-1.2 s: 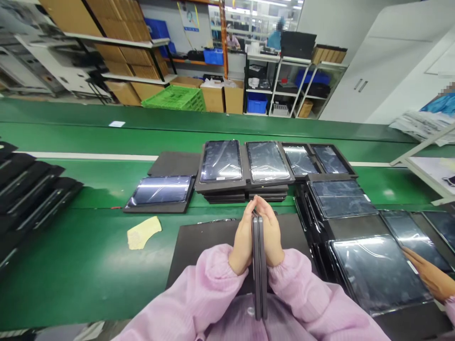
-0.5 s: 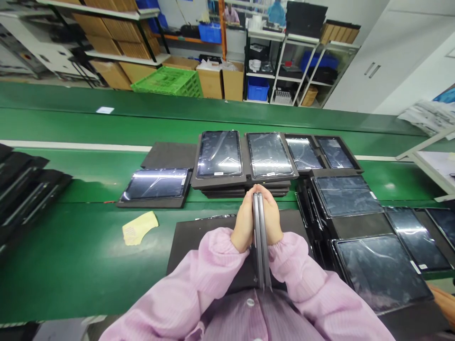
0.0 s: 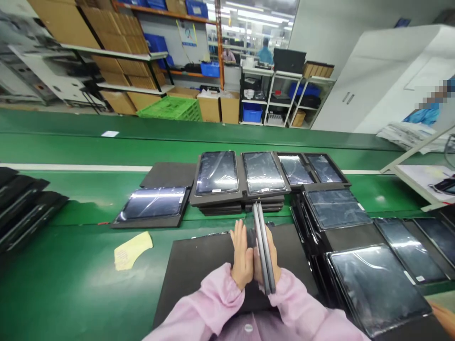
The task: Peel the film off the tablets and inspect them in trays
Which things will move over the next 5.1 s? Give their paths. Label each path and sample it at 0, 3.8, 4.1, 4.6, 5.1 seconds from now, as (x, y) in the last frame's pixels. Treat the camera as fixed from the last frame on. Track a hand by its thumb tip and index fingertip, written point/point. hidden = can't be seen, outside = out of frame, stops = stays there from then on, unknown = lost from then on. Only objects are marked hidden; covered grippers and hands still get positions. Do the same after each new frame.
grey tablet: (262, 248) (184, 295) (187, 297) (220, 281) (238, 273)
grey tablet: (267, 247) (279, 288) (277, 264) (279, 274) (279, 274)
left hand: (249, 248)/(244, 227) (165, 313)/(166, 305) (164, 324)/(162, 317) (197, 314)/(199, 295) (217, 303)/(217, 291)
right hand: (262, 250)/(265, 228) (294, 278)/(288, 254) (262, 271)/(257, 255) unknown

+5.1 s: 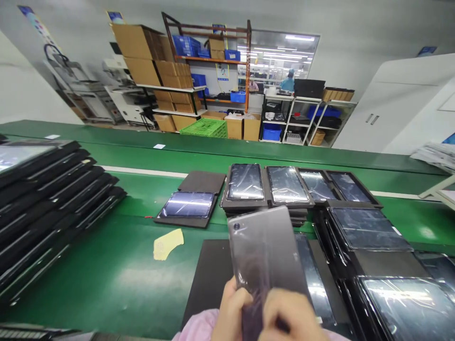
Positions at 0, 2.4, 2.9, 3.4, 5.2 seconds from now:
grey tablet: (269, 270) (235, 278) stops
clear protective film: hidden (249, 279) (249, 279) (249, 279) (233, 274)
film-covered tablet with white label: (412, 313) (408, 331) (417, 308) (414, 313) (414, 313)
left hand: (250, 293)/(250, 283) (350, 320)/(348, 300) (402, 340)/outside (243, 332)/(244, 302) (214, 317)/(218, 320)

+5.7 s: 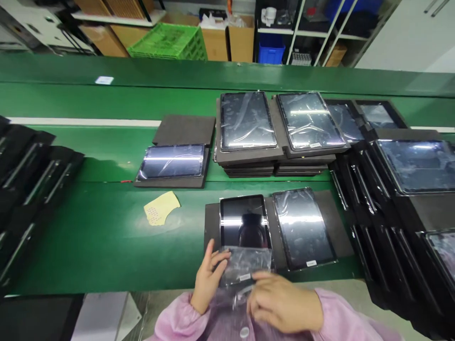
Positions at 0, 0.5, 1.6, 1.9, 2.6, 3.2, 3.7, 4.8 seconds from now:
grey tablet: (245, 235) (245, 235) (245, 235) (245, 235) (245, 235) (245, 235) (245, 235) (240, 248)
grey tablet: (303, 227) (303, 227) (303, 227) (303, 227) (303, 227) (303, 227) (306, 230) (243, 243)
clear protective film: (245, 268) (233, 244) (241, 226) (241, 226) (241, 226) (241, 226) (241, 226) hidden
clear protective film: (303, 227) (303, 227) (303, 227) (305, 230) (288, 240) (300, 215) (305, 230) (242, 246)
right hand: (253, 299)/(252, 306) (269, 272)/(254, 270) (319, 261)/(308, 250) (320, 262)/(313, 246) (330, 252)/(324, 254) (321, 216)/(312, 205) (319, 208)/(323, 212) (252, 220)/(253, 217)

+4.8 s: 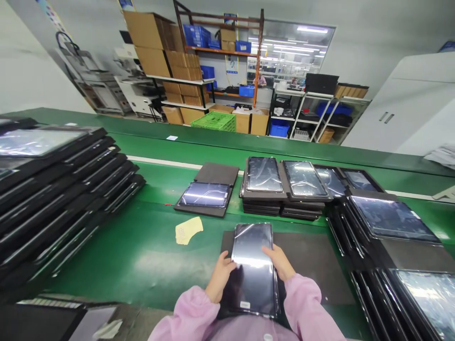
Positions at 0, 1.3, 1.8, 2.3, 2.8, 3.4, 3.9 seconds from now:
grey tablet: (250, 273) (255, 254) (259, 263) stops
grey tablet: (253, 268) (253, 258) (263, 263) stops
right hand: (262, 246)/(262, 247) (266, 263)/(273, 265) (263, 233)/(264, 238) (260, 220)/(260, 214) (259, 224)/(259, 214) (259, 229)/(259, 213) (259, 232)/(262, 214)

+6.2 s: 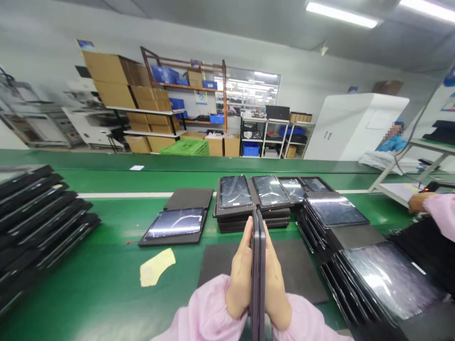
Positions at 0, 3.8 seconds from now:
grey tablet: (255, 275) (221, 281)
grey tablet: (262, 275) (295, 265)
left hand: (251, 246)/(250, 222) (201, 302)/(204, 283)
right hand: (264, 249)/(263, 226) (275, 271)/(272, 262)

